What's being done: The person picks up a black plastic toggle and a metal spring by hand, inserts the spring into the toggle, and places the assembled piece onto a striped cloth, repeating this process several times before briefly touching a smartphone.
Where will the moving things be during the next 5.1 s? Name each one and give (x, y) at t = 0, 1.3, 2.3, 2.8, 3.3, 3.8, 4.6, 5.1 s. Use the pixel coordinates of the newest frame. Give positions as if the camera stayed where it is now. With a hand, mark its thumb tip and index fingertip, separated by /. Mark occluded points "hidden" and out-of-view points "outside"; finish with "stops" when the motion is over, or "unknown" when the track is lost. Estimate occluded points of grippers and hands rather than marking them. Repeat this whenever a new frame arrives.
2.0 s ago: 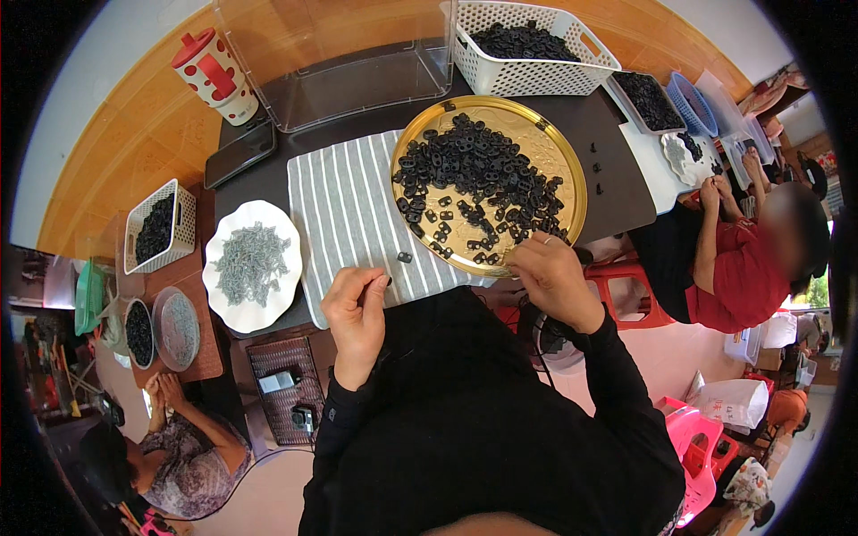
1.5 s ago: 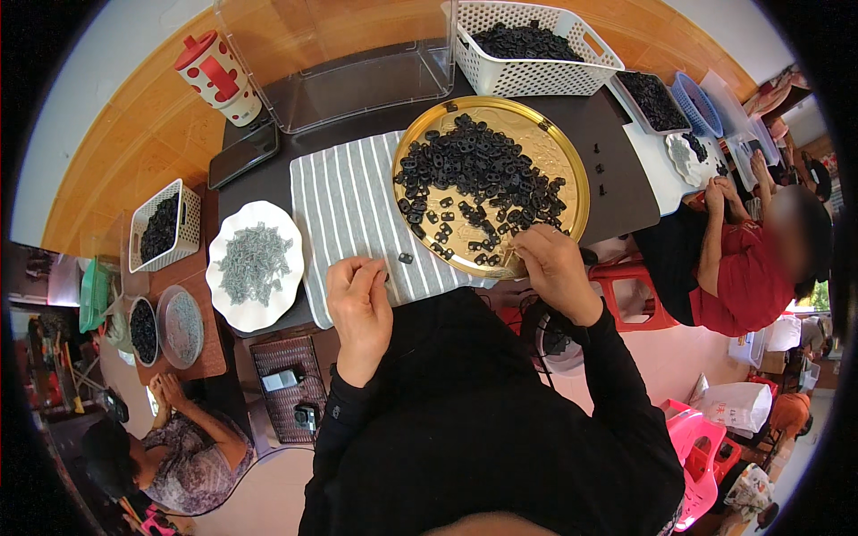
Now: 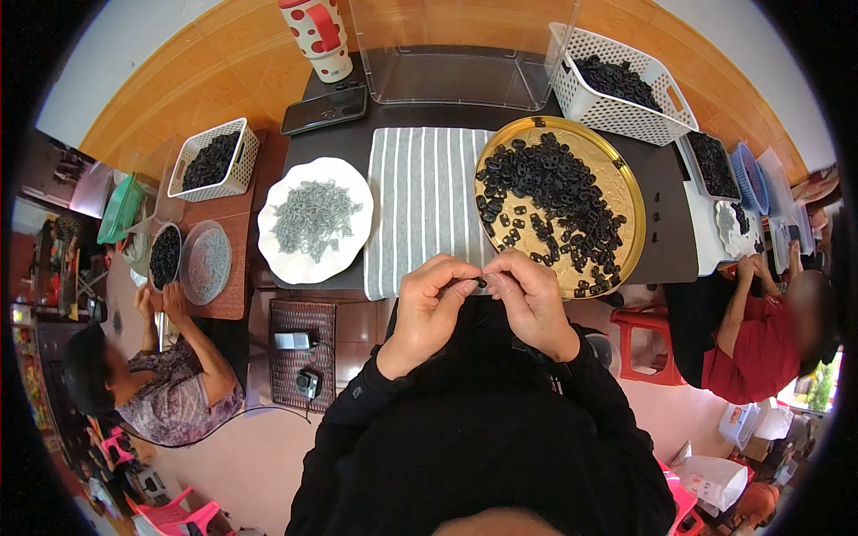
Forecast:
black oval plastic toggle shell: (454, 254) (454, 254) (460, 259) (463, 263) (466, 267) (461, 271) (457, 278) (460, 284)
small black plastic toggle insert: (481, 283) (472, 281) (414, 281) (426, 282) (444, 287) (450, 285) hidden hidden
left hand: (468, 283)/(476, 275) (460, 281)/(459, 279) (414, 286)/(414, 269) (421, 284)/(422, 271) (445, 294)/(443, 262) (446, 294)/(447, 267) (450, 295)/(447, 266) (449, 300)/(447, 272)
right hand: (497, 275)/(489, 273) (476, 287)/(481, 273) (456, 267)/(453, 256) (463, 263)/(457, 257) (466, 269)/(461, 267) (462, 273)/(462, 273) (461, 289)/(455, 275) (460, 302)/(455, 278)

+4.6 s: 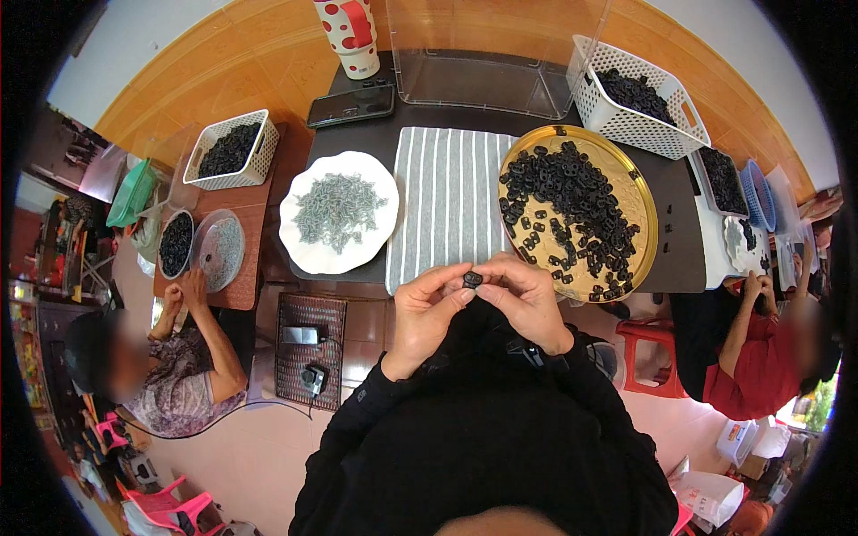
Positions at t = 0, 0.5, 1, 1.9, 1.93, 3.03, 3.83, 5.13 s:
black oval plastic toggle shell: (472, 280) (476, 286) (475, 287) (486, 290) (486, 289) hidden hidden hidden
left hand: (470, 293)/(469, 265) (469, 298)/(469, 270) (468, 299)/(469, 272) (481, 301)/(482, 281) (481, 300)/(483, 280) (470, 297)/(475, 287) (416, 302)/(420, 291) (430, 308)/(436, 297)
right hand: (481, 288)/(476, 273) (480, 300)/(477, 276) (480, 299)/(478, 274) (491, 295)/(492, 279) (491, 294)/(493, 278) (471, 195)/(466, 177) (371, 129)/(351, 92) (379, 119)/(358, 91)

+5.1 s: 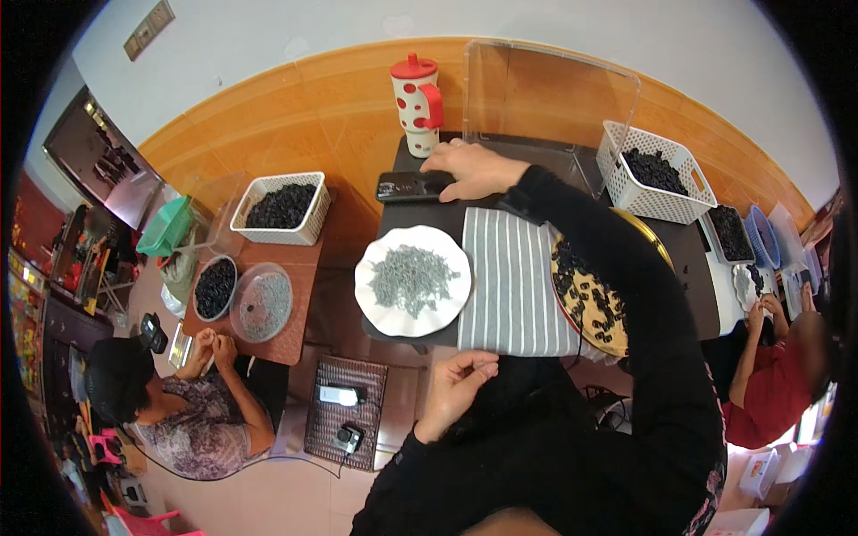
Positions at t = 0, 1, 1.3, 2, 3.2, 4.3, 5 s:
left hand: (492, 368)/(497, 358) (485, 374)/(491, 364) (488, 372)/(494, 362) (531, 372)/(536, 364) (563, 367)/(567, 361) (572, 359)/(576, 353) (571, 352)/(577, 341)
right hand: (448, 198)/(428, 169) (414, 207)/(395, 170) (412, 206)/(395, 167) (607, 262)/(595, 236) (631, 273)/(631, 272) (617, 298)/(616, 295) (607, 315)/(609, 306)

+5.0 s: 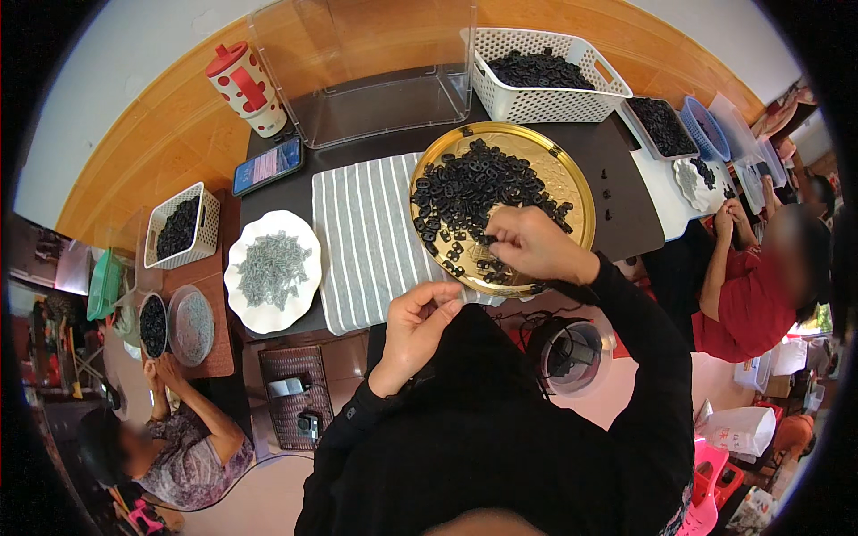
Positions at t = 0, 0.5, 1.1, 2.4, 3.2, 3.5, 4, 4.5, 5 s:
black oval plastic toggle shell: hidden (434, 301) (407, 279) hidden hidden hidden (402, 276) (401, 282) (400, 287)
small black plastic toggle insert: hidden hidden hidden hidden (449, 281) (447, 282) (415, 295) (386, 306) (395, 306)
left hand: (457, 305)/(463, 290) (425, 293)/(427, 293) (400, 276)/(403, 267) (455, 244)/(457, 239) (441, 280)/(442, 262) (438, 282)/(440, 266) (430, 303)/(433, 288) (380, 308)/(384, 294) (389, 309)/(388, 288)
right hand: (498, 250)/(498, 239) (453, 302)/(449, 294) (490, 271)/(484, 257) (496, 266)/(493, 257) (459, 272)/(453, 273) (455, 275)/(452, 276) (443, 295)/(442, 298) (421, 286)/(413, 272) (414, 289)/(405, 282)

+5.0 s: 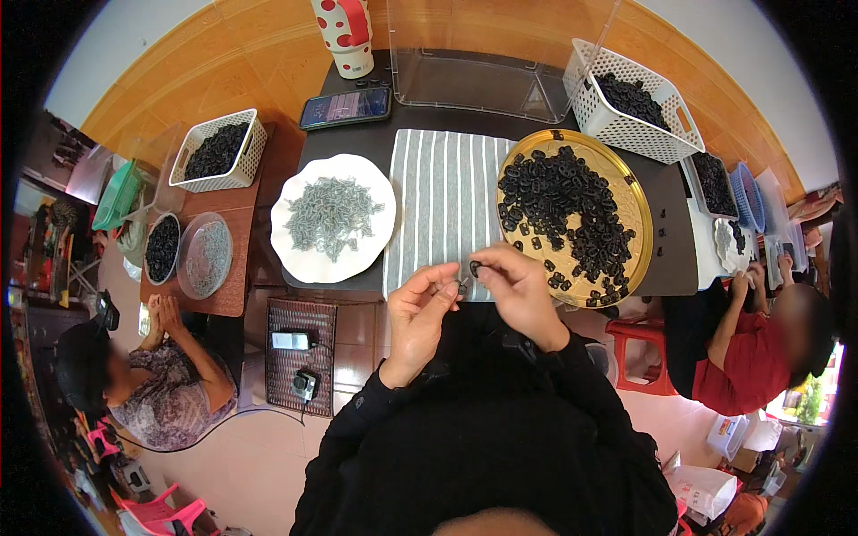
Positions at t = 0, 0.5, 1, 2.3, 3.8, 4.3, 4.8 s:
black oval plastic toggle shell: (475, 268) (485, 276) (483, 281) (483, 284) (488, 287) (495, 296) (511, 307)
left hand: (455, 287)/(458, 266) (468, 290)/(474, 267) (469, 292)/(476, 270) (469, 290)/(474, 268) (478, 297)/(481, 271) (483, 304)/(487, 284) (488, 310)/(492, 291)
right hand: (482, 273)/(475, 264) (491, 275)/(479, 260) (491, 279)/(481, 271) (490, 291)/(487, 273) (488, 298)/(489, 272) (494, 304)/(495, 283) (518, 311)/(514, 296)

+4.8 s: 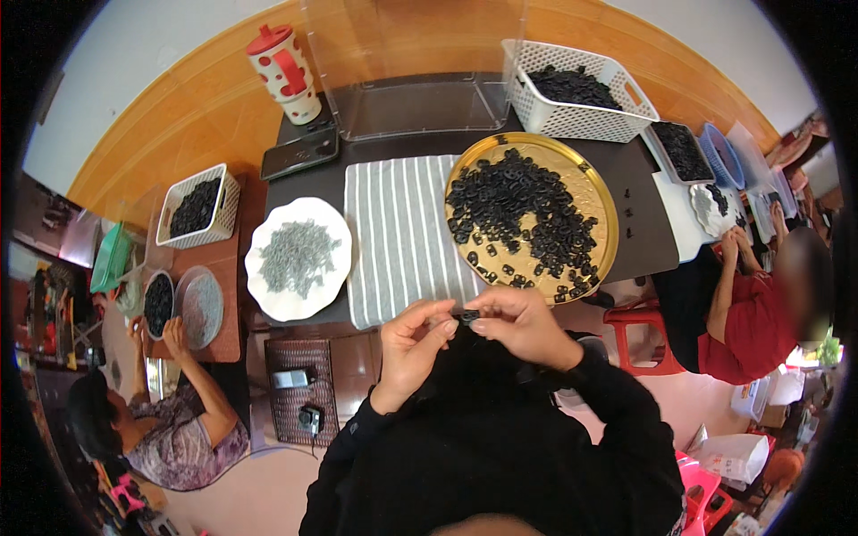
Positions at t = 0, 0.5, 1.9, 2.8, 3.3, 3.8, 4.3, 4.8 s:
black oval plastic toggle shell: hidden hidden (456, 302) (449, 299) (425, 270) stops
left hand: (452, 323)/(452, 304) (441, 317)/(442, 298) (451, 301)/(457, 291) (445, 301)/(449, 289) (500, 301)/(495, 273) (507, 302)/(512, 284) (503, 298)/(510, 288) (498, 285)/(503, 266)
right hand: (481, 320)/(473, 306) (552, 184)/(546, 178) (520, 272)/(522, 267) (503, 264)/(506, 258) (526, 275)/(526, 267) (531, 277)/(530, 268) stops

